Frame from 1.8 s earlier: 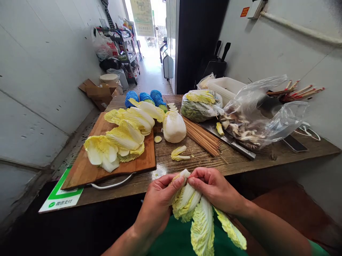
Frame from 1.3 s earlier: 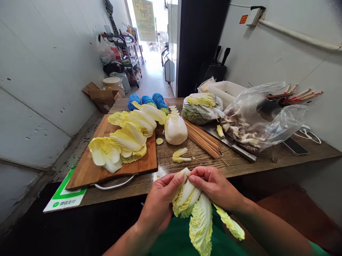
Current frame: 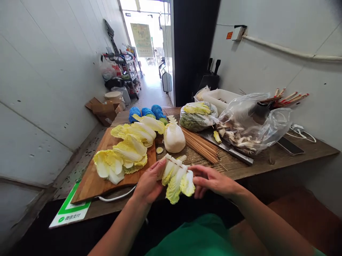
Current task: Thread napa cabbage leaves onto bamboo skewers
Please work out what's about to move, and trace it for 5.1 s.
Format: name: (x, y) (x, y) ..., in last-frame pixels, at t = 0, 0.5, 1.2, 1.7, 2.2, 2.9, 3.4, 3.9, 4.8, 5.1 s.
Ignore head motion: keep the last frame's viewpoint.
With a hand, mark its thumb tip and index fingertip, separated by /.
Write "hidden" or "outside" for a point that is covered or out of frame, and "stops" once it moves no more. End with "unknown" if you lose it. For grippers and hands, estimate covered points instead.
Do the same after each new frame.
skewer threaded with several cabbage leaves: (177, 178) (174, 142) (179, 148) (175, 140) (208, 77) (196, 107) stops
bamboo skewer: hidden hidden hidden hidden hidden hidden hidden hidden (210, 153) (212, 166)
left hand: (169, 161)/(172, 159) (177, 155)/(182, 151) (159, 143)/(168, 142) (167, 141)/(170, 135) (169, 158)/(168, 148) (174, 191)/(177, 182) (126, 176)/(127, 167) unknown
right hand: (192, 178)/(186, 175) (195, 167)/(189, 171) (204, 165)/(196, 167) (214, 157)/(209, 157) (226, 96)/(221, 101) (213, 110)/(214, 114) (206, 149)/(205, 148) (210, 149)/(214, 150) (219, 162)/(217, 162) (217, 179)/(214, 175)

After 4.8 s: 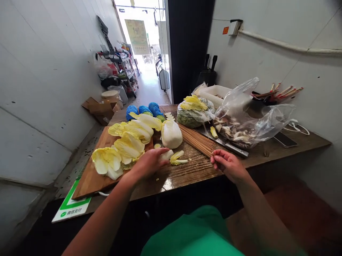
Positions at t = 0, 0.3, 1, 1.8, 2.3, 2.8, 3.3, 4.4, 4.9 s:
bamboo skewer: (206, 148) (208, 160) (189, 169) (213, 155) (197, 140) (182, 157) (196, 153) (185, 174) (198, 158)
broad pale green cabbage leaf: (166, 156) (168, 155) (174, 153) (160, 157) (160, 157) (160, 157) (160, 157) (160, 157) (165, 155)
small yellow cabbage leaf with white stem: (177, 155) (177, 155) (177, 155) (177, 150) (180, 156) (183, 161) (186, 166) (172, 163) (179, 163)
small narrow yellow cabbage leaf: (179, 162) (179, 162) hidden hidden hidden (191, 166) (195, 155) (183, 164) (183, 164)
left hand: (167, 161)/(169, 149) (174, 155)/(174, 151) (176, 155)/(174, 150) (180, 154)/(179, 152) (195, 165)/(196, 160) (186, 170)/(190, 164) (186, 170)/(188, 158) (171, 165)/(169, 162) (176, 157)/(174, 150)
right hand: (214, 155)/(213, 156) (212, 172)/(209, 168) (206, 185)/(201, 179) (211, 172)/(208, 166) (201, 164)/(199, 159) (200, 166)/(199, 167) (201, 159)/(201, 162) (200, 178)/(193, 174) (207, 172)/(202, 166)

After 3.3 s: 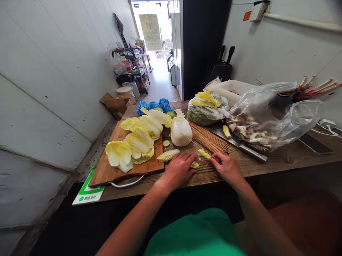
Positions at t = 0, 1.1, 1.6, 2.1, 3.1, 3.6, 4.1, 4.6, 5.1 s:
bamboo skewer: (206, 152) (194, 174) (208, 158) (195, 167) (198, 172) (200, 176) (205, 186) (206, 188) (207, 189)
broad pale green cabbage leaf: (168, 155) (168, 155) (173, 153) (177, 151) (177, 160) (187, 169) (194, 180) (195, 182) (196, 184)
small yellow cabbage leaf with white stem: (194, 165) (180, 161) (188, 162) stops
small narrow yellow cabbage leaf: (204, 154) (191, 162) stops
left hand: (195, 169)/(197, 157) (179, 163)/(177, 160) (184, 155)/(183, 147) (176, 155)/(177, 151) (180, 158)/(181, 155) (189, 167)/(189, 162) (196, 175)/(197, 179) (198, 178)/(198, 186) (201, 180)/(201, 188)
right hand: (211, 159)/(211, 161) (210, 180)/(202, 175) (218, 174)/(213, 167) (204, 177)/(198, 172) (210, 186)/(201, 174) (207, 191)/(200, 175) (209, 194)/(198, 185) (209, 194)/(198, 187) (210, 195)/(200, 192)

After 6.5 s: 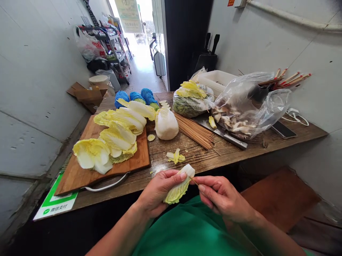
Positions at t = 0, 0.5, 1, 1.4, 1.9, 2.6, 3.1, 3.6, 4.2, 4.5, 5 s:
bamboo skewer: (198, 185) (199, 187) (199, 186) (199, 185) (198, 186) (197, 195) (198, 199) (207, 185) (197, 186) (203, 186) (202, 194)
broad pale green cabbage leaf: (180, 185) (178, 184) (180, 186) (180, 187) (182, 190) (178, 197) (183, 207) (196, 176) (181, 174) (180, 171) (177, 182)
small yellow cabbage leaf with white stem: (174, 156) (174, 156) (174, 156) (174, 156) (174, 156) (174, 156) (174, 156) (177, 157) (164, 148) (170, 157) (173, 163)
left hand: (187, 175)/(192, 181) (187, 175)/(191, 181) (188, 178)/(192, 183) (189, 177)/(193, 183) (191, 180)/(192, 189) (185, 189)/(187, 197) (196, 197)/(194, 205) (171, 158)/(175, 151) (164, 150)/(168, 147) (169, 153)/(170, 140) (175, 160)/(176, 157)
right hand: (198, 187)/(186, 184) (200, 189)/(187, 181) (199, 187)/(187, 185) (198, 184)/(188, 187) (195, 183)/(191, 193) (199, 205)/(196, 215) (193, 201)/(200, 217) (205, 181)/(203, 194) (188, 177)/(188, 190) (187, 172)/(187, 184) (189, 178)/(187, 194)

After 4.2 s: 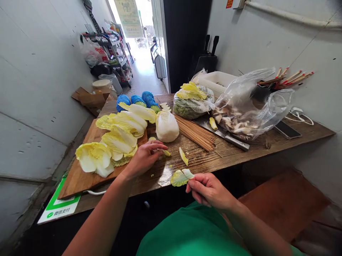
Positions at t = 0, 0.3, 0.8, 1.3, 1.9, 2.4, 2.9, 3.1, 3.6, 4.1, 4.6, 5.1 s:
bamboo skewer: (198, 190) (204, 189) (203, 198) (208, 200) (209, 202) (209, 202) (209, 204) stops
broad pale green cabbage leaf: (182, 178) (181, 174) (178, 186) (185, 184) (184, 187) (184, 189) stops
small yellow cabbage leaf with white stem: (165, 151) (170, 160) (173, 166) (174, 168) (173, 166) (174, 167) (174, 167) (174, 167) (175, 168) (174, 166) (176, 167) (176, 168)
left hand: (165, 154)/(169, 150) (170, 156)/(170, 143) (175, 164)/(176, 161) (176, 167)/(176, 171) (175, 166)/(174, 170) (176, 166)/(177, 171) (176, 166)/(173, 171) (176, 166)/(174, 172) (178, 167)/(177, 172) (176, 164)/(177, 170) (178, 166)/(177, 172) (178, 166)/(181, 170)
right hand: (188, 181)/(189, 193) (188, 175)/(188, 187) (190, 182)/(188, 197) (195, 185)/(191, 198) (195, 188)/(192, 201) (196, 189)/(193, 202) (197, 189)/(193, 203) (197, 189)/(193, 203) (197, 189)/(193, 203) (198, 192)/(194, 207) (198, 190)/(194, 204) (198, 190)/(194, 204)

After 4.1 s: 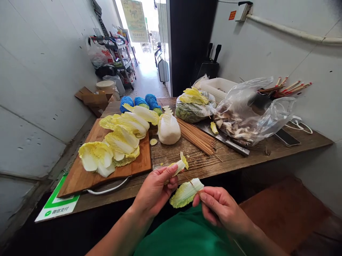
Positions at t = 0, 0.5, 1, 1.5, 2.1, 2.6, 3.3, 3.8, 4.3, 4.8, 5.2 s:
bamboo skewer: (211, 210) (212, 209) (212, 209) (213, 209) (213, 209) (213, 209) (214, 209) (213, 201) (199, 223) (199, 221) (202, 223)
broad pale green cabbage leaf: (185, 193) (186, 193) (187, 193) (187, 194) (188, 194) (188, 196) (189, 195) (182, 190) (168, 222) (169, 219) (171, 219)
small yellow cabbage leaf with white stem: (177, 167) (179, 168) (179, 169) (180, 169) (182, 170) (181, 170) (183, 170) (175, 172) (158, 187) (160, 186) (163, 186)
left hand: (179, 166)/(179, 171) (180, 167)/(180, 174) (181, 167)/(183, 172) (183, 168)/(182, 176) (185, 171)/(185, 175) (183, 170)/(184, 174) (185, 170)/(187, 175) (176, 174)/(177, 179) (162, 186)/(164, 190) (162, 184)/(165, 190) (166, 185)/(168, 192)
right hand: (199, 194)/(194, 209) (200, 192)/(194, 207) (200, 193)/(195, 207) (201, 193)/(198, 207) (202, 191)/(199, 205) (202, 192)/(197, 206) (202, 192)/(198, 206) (191, 189)/(189, 173) (166, 195)/(162, 200) (167, 193)/(162, 198) (169, 192)/(166, 199)

